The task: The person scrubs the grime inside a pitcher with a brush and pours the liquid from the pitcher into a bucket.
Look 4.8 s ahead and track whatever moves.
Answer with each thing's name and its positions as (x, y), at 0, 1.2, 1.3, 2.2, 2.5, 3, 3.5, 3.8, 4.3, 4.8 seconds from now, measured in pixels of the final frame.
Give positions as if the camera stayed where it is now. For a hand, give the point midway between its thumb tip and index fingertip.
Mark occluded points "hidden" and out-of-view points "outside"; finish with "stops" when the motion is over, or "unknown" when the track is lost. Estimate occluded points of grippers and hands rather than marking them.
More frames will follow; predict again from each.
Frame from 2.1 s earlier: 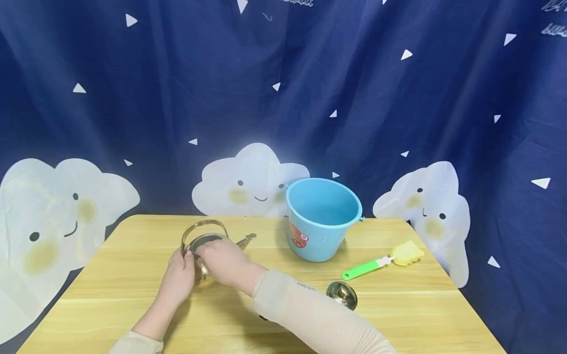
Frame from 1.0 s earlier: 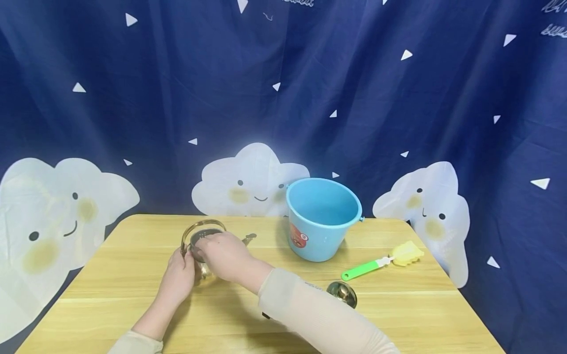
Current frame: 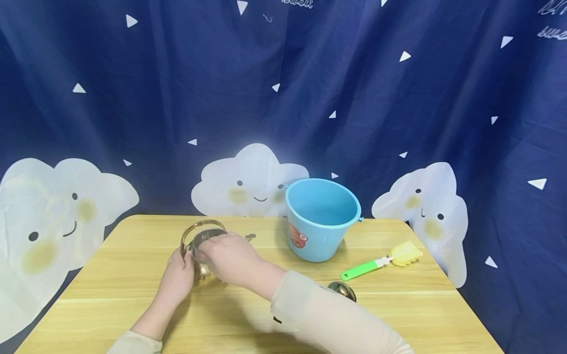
metal tea strainer basket: (210, 240) (224, 253) (227, 253) (242, 255) (247, 257) (257, 261) (265, 269) (269, 274) (278, 279) (283, 284)
right hand: (197, 259) (216, 273) (218, 274) (235, 276) (240, 278) (251, 280) (259, 289) (265, 294) (274, 298) (279, 302)

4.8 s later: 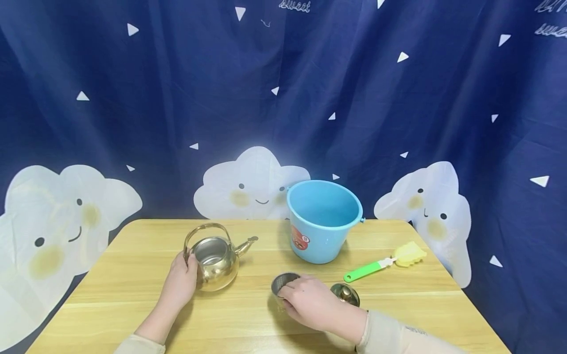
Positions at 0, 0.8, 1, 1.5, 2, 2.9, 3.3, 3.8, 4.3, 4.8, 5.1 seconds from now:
metal tea strainer basket: (285, 286) (287, 295) (288, 296) (289, 298) (291, 298) stops
right hand: (281, 304) (285, 315) (286, 318) (289, 320) (291, 320) (292, 321) (292, 321) (293, 316) (303, 304) (314, 296) (321, 291)

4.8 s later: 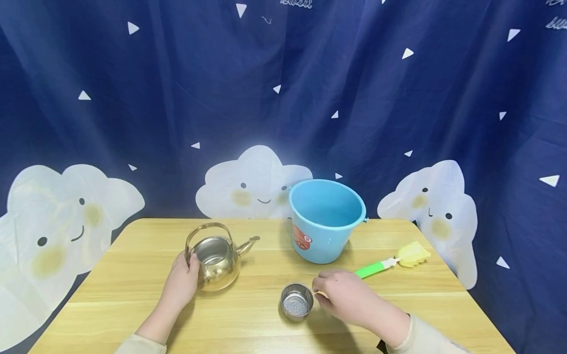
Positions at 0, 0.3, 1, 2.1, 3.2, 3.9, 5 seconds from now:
right hand: (316, 297) (324, 292) (338, 284) (353, 276) (373, 274) (376, 272) (379, 265)

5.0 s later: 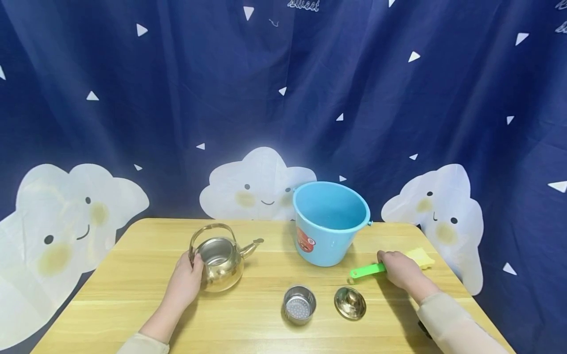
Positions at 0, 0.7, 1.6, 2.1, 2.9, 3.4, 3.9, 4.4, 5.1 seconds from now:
green-handled yellow sponge brush: (392, 265) (391, 264) (386, 258) (385, 254) (385, 250) (384, 246) (385, 245) (378, 243) (370, 242)
right hand: (383, 268) (385, 267) (383, 264) (381, 261) (379, 255) (379, 251) (376, 244) (368, 242) (360, 239)

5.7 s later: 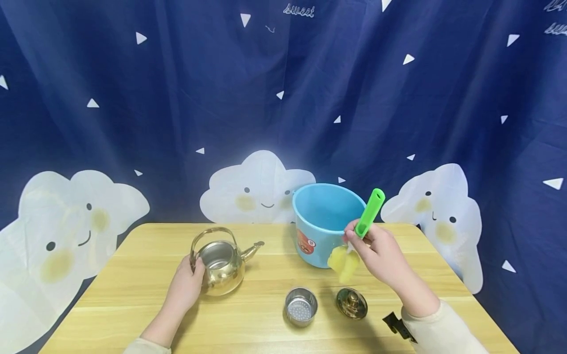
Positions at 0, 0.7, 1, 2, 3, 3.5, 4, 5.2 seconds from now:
green-handled yellow sponge brush: (356, 238) (339, 231) (331, 230) (298, 226) (267, 228) (254, 231) (244, 234) (232, 238)
right hand: (345, 234) (329, 229) (320, 227) (285, 222) (255, 225) (240, 227) (231, 230) (220, 239)

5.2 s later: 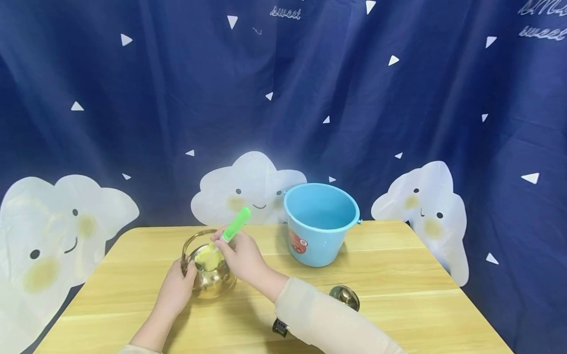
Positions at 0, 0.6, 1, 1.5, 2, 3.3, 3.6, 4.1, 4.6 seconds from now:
green-handled yellow sponge brush: (223, 240) (219, 241) (218, 242) (217, 243) (215, 245) stops
right hand: (211, 240) (206, 243) (205, 243) (204, 243) (202, 246) stops

